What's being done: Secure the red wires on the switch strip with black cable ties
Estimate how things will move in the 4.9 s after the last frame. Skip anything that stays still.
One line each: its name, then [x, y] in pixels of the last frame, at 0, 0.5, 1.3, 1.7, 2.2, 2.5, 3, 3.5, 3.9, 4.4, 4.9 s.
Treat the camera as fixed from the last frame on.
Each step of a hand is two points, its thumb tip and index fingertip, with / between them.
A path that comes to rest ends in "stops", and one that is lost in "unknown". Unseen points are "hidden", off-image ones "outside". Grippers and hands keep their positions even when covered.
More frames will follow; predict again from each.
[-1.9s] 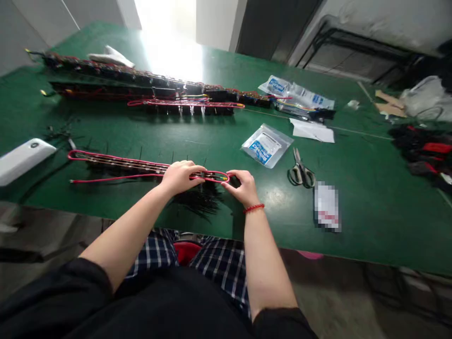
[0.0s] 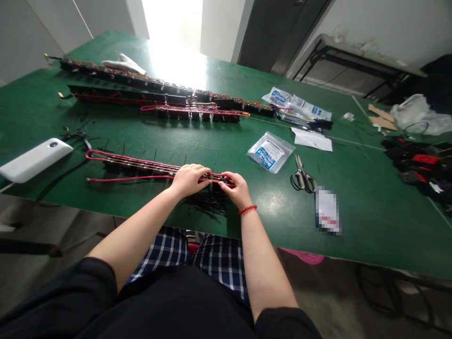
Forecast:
black cable tie: hidden hidden hidden hidden hidden hidden [214, 204] [220, 207] [241, 203] [229, 217] hidden
right hand: [220, 183]/[221, 175] [222, 181]/[225, 172] [220, 207]/[219, 205] [218, 207]/[218, 207] [217, 205]/[217, 204] [218, 205]/[218, 207] [220, 206]/[219, 209] [230, 207]/[227, 211] [249, 208]/[246, 210] [235, 219]/[234, 218] [235, 197]/[230, 195]

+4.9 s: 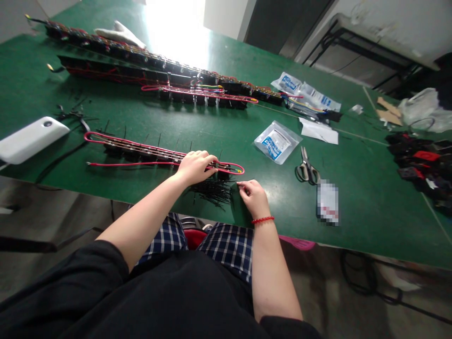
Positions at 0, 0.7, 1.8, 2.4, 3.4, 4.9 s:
black cable tie: [242, 184] [237, 184] [240, 185] [248, 183] [228, 159] [220, 167]
right hand: [241, 187]/[235, 185] [240, 186]/[236, 185] [244, 184]/[242, 181] [259, 174]/[262, 173] [229, 154]/[231, 154] [223, 167]/[221, 167]

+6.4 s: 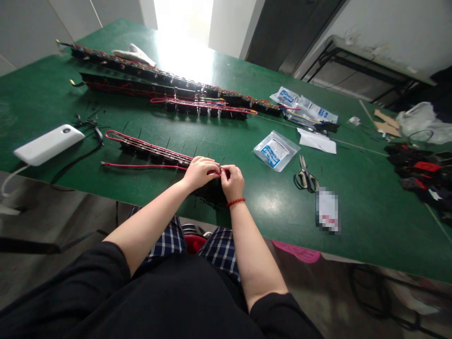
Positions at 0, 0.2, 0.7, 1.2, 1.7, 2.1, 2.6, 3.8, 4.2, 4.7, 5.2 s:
right hand: [223, 170]/[221, 170] [223, 170]/[220, 170] [223, 169]/[220, 170] [223, 171]/[222, 169] [224, 171]/[222, 170] [224, 171]/[224, 171] [224, 171]/[229, 177] [224, 172]/[229, 177] [223, 174]/[228, 177] [223, 173]/[219, 170] [222, 173]/[219, 172]

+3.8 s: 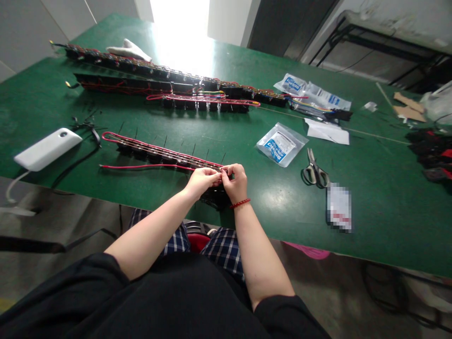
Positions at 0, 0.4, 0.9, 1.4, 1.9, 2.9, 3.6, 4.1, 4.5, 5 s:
right hand: [224, 170]/[229, 176] [224, 172]/[228, 176] [223, 171]/[219, 168] [223, 171]/[218, 171] [223, 173]/[219, 173] [225, 172]/[222, 174] [224, 172]/[222, 171] [224, 173]/[222, 174] stops

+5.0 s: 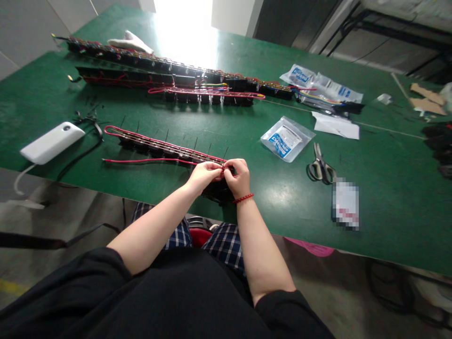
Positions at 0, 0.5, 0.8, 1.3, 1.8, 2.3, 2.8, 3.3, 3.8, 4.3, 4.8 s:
left hand: [224, 170]/[224, 169] [226, 170]/[217, 169] [226, 170]/[222, 166] [228, 167]/[222, 167] [227, 168]/[223, 167] [227, 168]/[223, 168] [226, 168]/[224, 165] [228, 167]/[224, 167] [227, 167]/[224, 167] [226, 166]/[223, 165] [212, 166]/[214, 160]

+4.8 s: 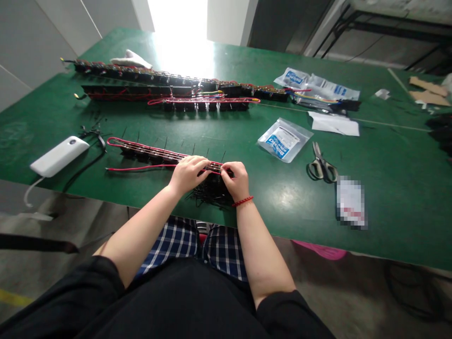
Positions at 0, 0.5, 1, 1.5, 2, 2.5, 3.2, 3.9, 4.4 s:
right hand: [222, 168]/[220, 170] [235, 169]/[234, 164] [228, 176]/[234, 165] [230, 176]/[233, 166] [231, 175]/[233, 166] [231, 175]/[234, 166] [228, 167]/[228, 169] [220, 164]/[224, 170] [227, 168]/[228, 170]

